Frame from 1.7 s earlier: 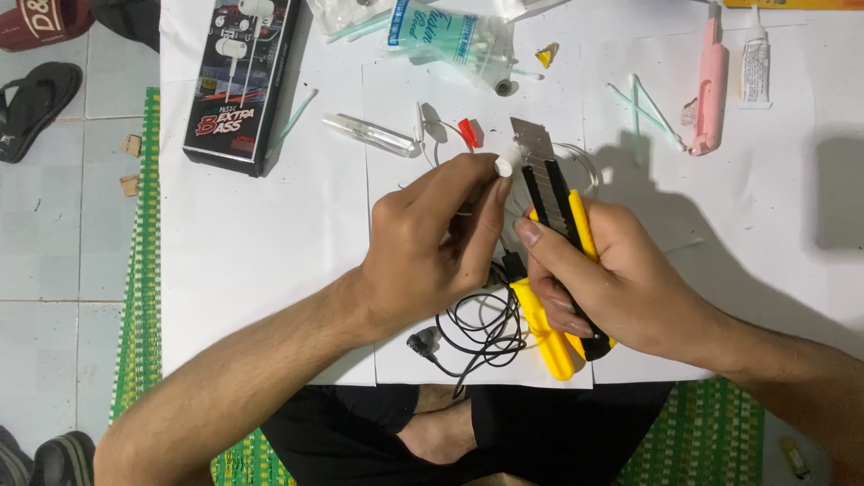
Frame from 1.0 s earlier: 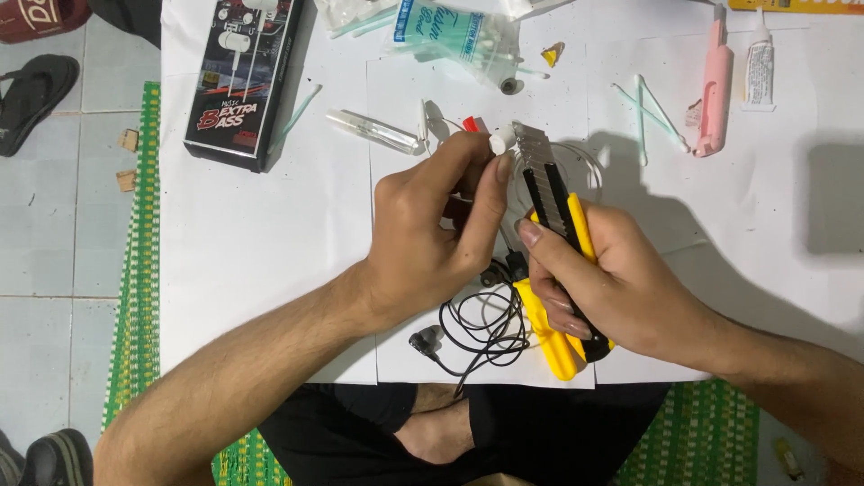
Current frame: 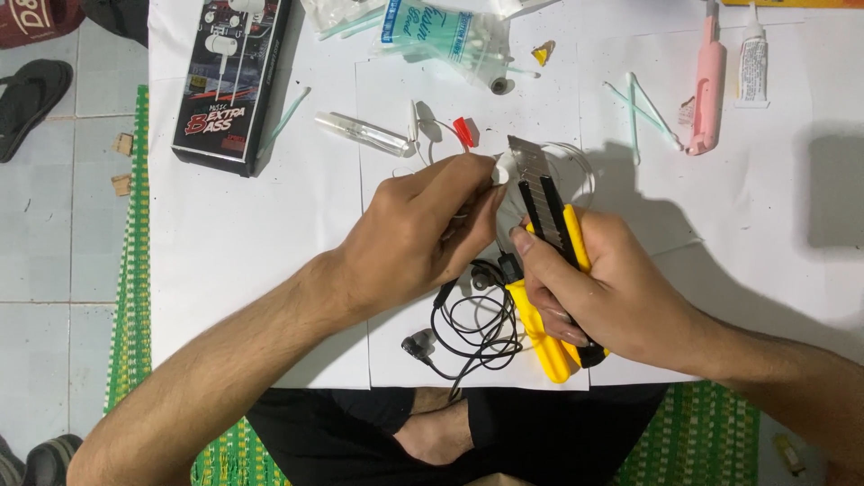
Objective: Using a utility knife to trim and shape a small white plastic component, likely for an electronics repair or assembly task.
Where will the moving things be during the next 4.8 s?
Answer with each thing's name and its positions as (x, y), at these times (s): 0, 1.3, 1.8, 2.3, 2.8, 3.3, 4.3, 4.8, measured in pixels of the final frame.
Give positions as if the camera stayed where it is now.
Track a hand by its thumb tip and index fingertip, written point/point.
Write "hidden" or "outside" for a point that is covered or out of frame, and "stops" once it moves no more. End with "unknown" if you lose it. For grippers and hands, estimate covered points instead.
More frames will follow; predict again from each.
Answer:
yellow and black utility knife: (556, 243) (552, 244) (560, 244) (563, 247) (559, 246) (582, 232) (577, 217) (578, 212)
white wired earbud: (501, 171) (490, 144) (502, 171) (498, 172) (485, 154) (489, 151) (518, 211) (519, 199)
left hand: (499, 206)/(493, 187) (491, 174)/(483, 167) (491, 201)/(496, 187) (470, 194)/(481, 178) (460, 171)/(472, 151) (476, 175)/(479, 164) (491, 204)/(486, 261) (488, 197)/(498, 237)
right hand: (520, 255)/(544, 285) (517, 253)/(540, 282) (523, 250)/(558, 295) (523, 254)/(558, 303) (521, 250)/(554, 297) (538, 241)/(565, 283) (540, 239)/(517, 226) (543, 225)/(535, 235)

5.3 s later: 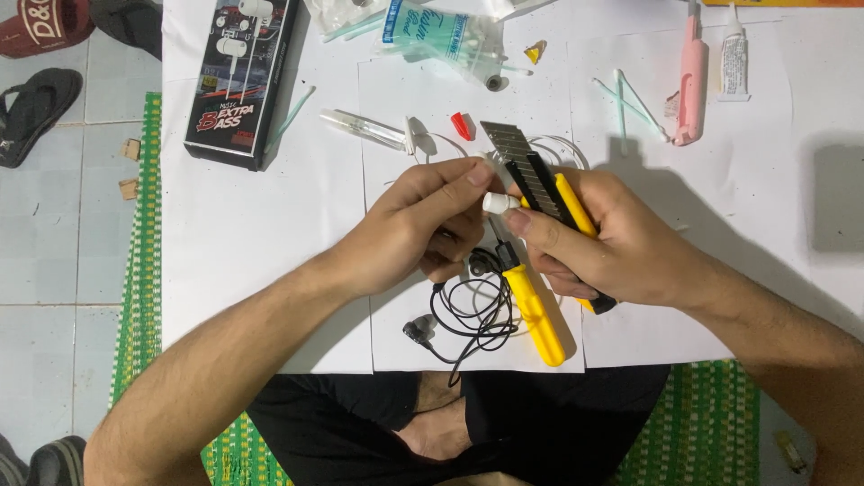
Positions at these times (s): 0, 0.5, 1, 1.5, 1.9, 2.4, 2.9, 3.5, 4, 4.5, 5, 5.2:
yellow and black utility knife: (551, 209) (557, 210) (546, 216) (546, 221) (547, 219) (546, 222) (547, 223) (547, 222) (545, 224) (542, 230) (550, 225) (552, 228)
white wired earbud: (498, 203) (491, 178) (469, 154) (478, 168) (484, 166) (479, 156) (480, 160) (486, 169) (485, 165) (489, 177) (485, 158) (472, 146)
left hand: (479, 169)/(517, 204) (466, 165)/(489, 197) (445, 145)/(452, 171) (454, 154)/(471, 177) (472, 182)/(468, 197) (469, 186)/(462, 176) (469, 188)/(465, 182) (473, 197)/(466, 191) (472, 191)/(467, 186) (478, 204)/(463, 207) (474, 176)/(461, 186) (457, 157)/(449, 167)
right hand: (519, 232)/(519, 226) (525, 220)/(521, 223) (520, 234)/(523, 252) (522, 239)/(525, 254) (522, 236)/(530, 255) (521, 243)/(526, 258) (522, 248)/(519, 263) (522, 248)/(521, 261) (521, 246)/(532, 269) (518, 252)/(541, 278) (517, 241)/(549, 282) (520, 245)/(538, 277)

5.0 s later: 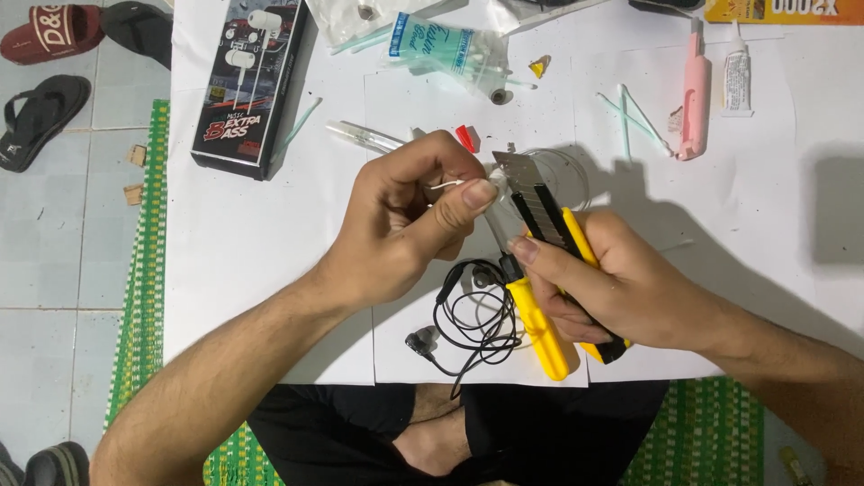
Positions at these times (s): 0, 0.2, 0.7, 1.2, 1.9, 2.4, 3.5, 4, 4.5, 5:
yellow and black utility knife: (558, 244) (559, 247) (556, 251) (553, 253) (561, 249) (558, 245) (558, 250) (556, 255) (562, 262) (564, 260)
white wired earbud: (495, 180) (483, 168) (489, 173) (493, 172) (507, 166) (503, 163) (495, 171) (497, 176) (497, 181) (492, 186)
left hand: (484, 198)/(471, 206) (469, 179)/(460, 187) (474, 187)/(466, 202) (480, 187)/(466, 207) (496, 177)/(481, 197) (487, 178)/(483, 202) (481, 180)/(471, 228) (488, 198)/(474, 245) (487, 201)/(455, 247) (475, 206)/(446, 249)
right hand: (524, 260)/(556, 301) (527, 263)/(544, 295) (521, 264)/(546, 299) (517, 265)/(558, 306) (520, 251)/(556, 302) (521, 248)/(552, 298) (520, 258)/(556, 307) (515, 266)/(556, 309) (524, 277)/(559, 316) (534, 280)/(530, 302)

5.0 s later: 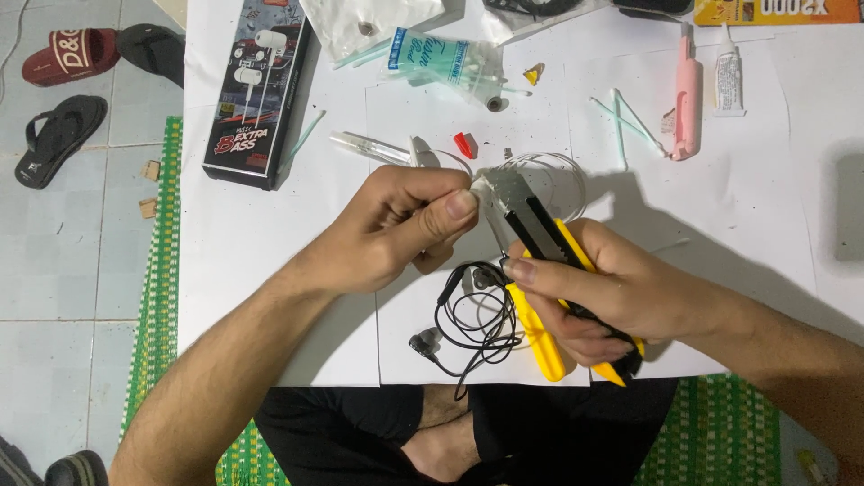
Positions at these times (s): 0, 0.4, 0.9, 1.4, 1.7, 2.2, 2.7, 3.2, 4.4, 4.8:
yellow and black utility knife: (555, 257) (550, 251) (547, 253) (549, 258) (550, 256) (545, 254) (549, 262) (549, 265) (577, 220) (573, 217)
white wired earbud: (481, 186) (492, 172) (487, 175) (494, 184) (503, 188) (489, 171) (494, 178) (493, 181) (516, 224) (513, 223)
left hand: (465, 206)/(439, 247) (476, 181)/(468, 230) (478, 182)/(479, 223) (486, 192)/(475, 236) (494, 203)/(483, 245) (478, 177)/(474, 223) (482, 188)/(474, 233) (485, 196)/(474, 239) (503, 228)/(504, 284) (504, 231)/(516, 254)
right hand: (526, 276)/(523, 297) (517, 254)/(554, 310) (515, 260)/(550, 309) (513, 259)/(550, 310) (516, 260)/(548, 307) (511, 255)/(546, 308) (510, 262)/(549, 313) (513, 269)/(553, 319) (539, 233)/(524, 241) (538, 238)/(523, 231)

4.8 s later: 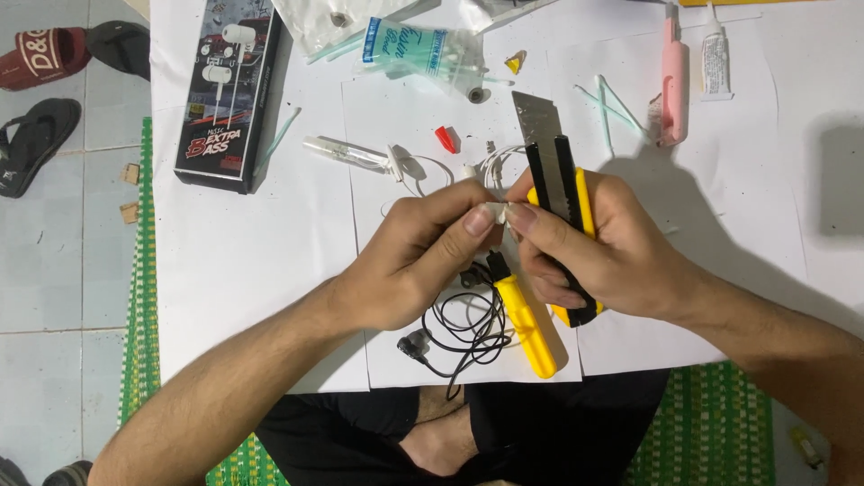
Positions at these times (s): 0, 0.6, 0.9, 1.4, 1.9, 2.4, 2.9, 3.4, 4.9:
yellow and black utility knife: (559, 203) (560, 210) (564, 209) (535, 240) (538, 239) (537, 236) (537, 235) (538, 227) (538, 235)
white wired earbud: (497, 212) (500, 227) (482, 199) (462, 177) (464, 172) (466, 172) (472, 168) (482, 171) (467, 167)
left hand: (486, 221)/(501, 244) (482, 229)/(489, 274) (468, 220)/(476, 242) (452, 198)/(466, 218) (451, 190)/(467, 220) (453, 190)/(473, 218) (464, 192)/(459, 229) (474, 192)/(471, 228) (458, 187)/(478, 224)
right hand: (523, 226)/(508, 219) (529, 237)/(515, 232) (526, 232)/(526, 237) (508, 261)/(520, 281) (508, 254)/(518, 279) (510, 253)/(526, 280) (504, 250)/(534, 293) stops

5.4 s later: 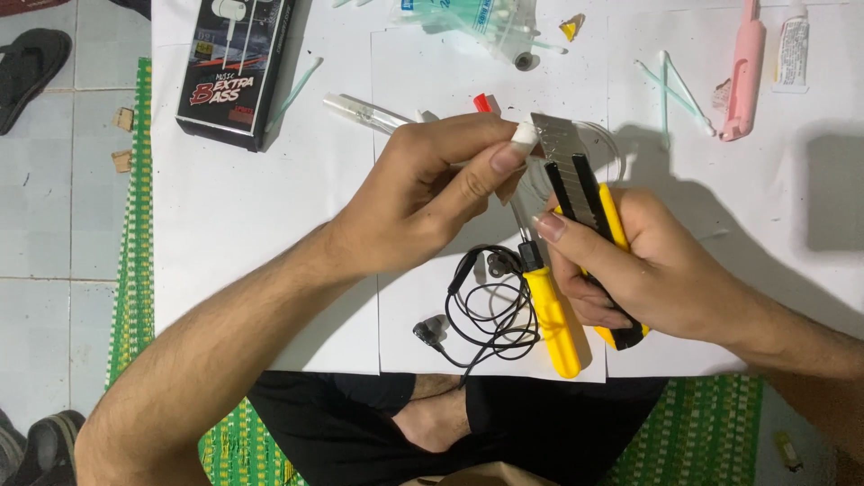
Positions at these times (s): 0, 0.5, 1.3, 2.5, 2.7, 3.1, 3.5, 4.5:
yellow and black utility knife: (587, 221) (585, 224) (582, 226) (580, 230) stops
white wired earbud: (524, 136) (522, 133) (521, 134) (520, 136) (522, 143) (526, 149) (523, 157) (517, 141)
left hand: (520, 164)/(527, 186) (516, 174)/(546, 129) (509, 162)/(547, 141) (507, 153)/(550, 148) (513, 159)/(547, 163) (523, 168)/(533, 182) (521, 173)/(520, 195) (502, 149)/(522, 175)
right hand: (546, 234)/(580, 285) (550, 241)/(556, 268) (548, 244)/(546, 264) (542, 244)/(566, 284) (541, 248)/(579, 293) (541, 253)/(575, 290) (543, 256)/(564, 284) (539, 248)/(572, 290)

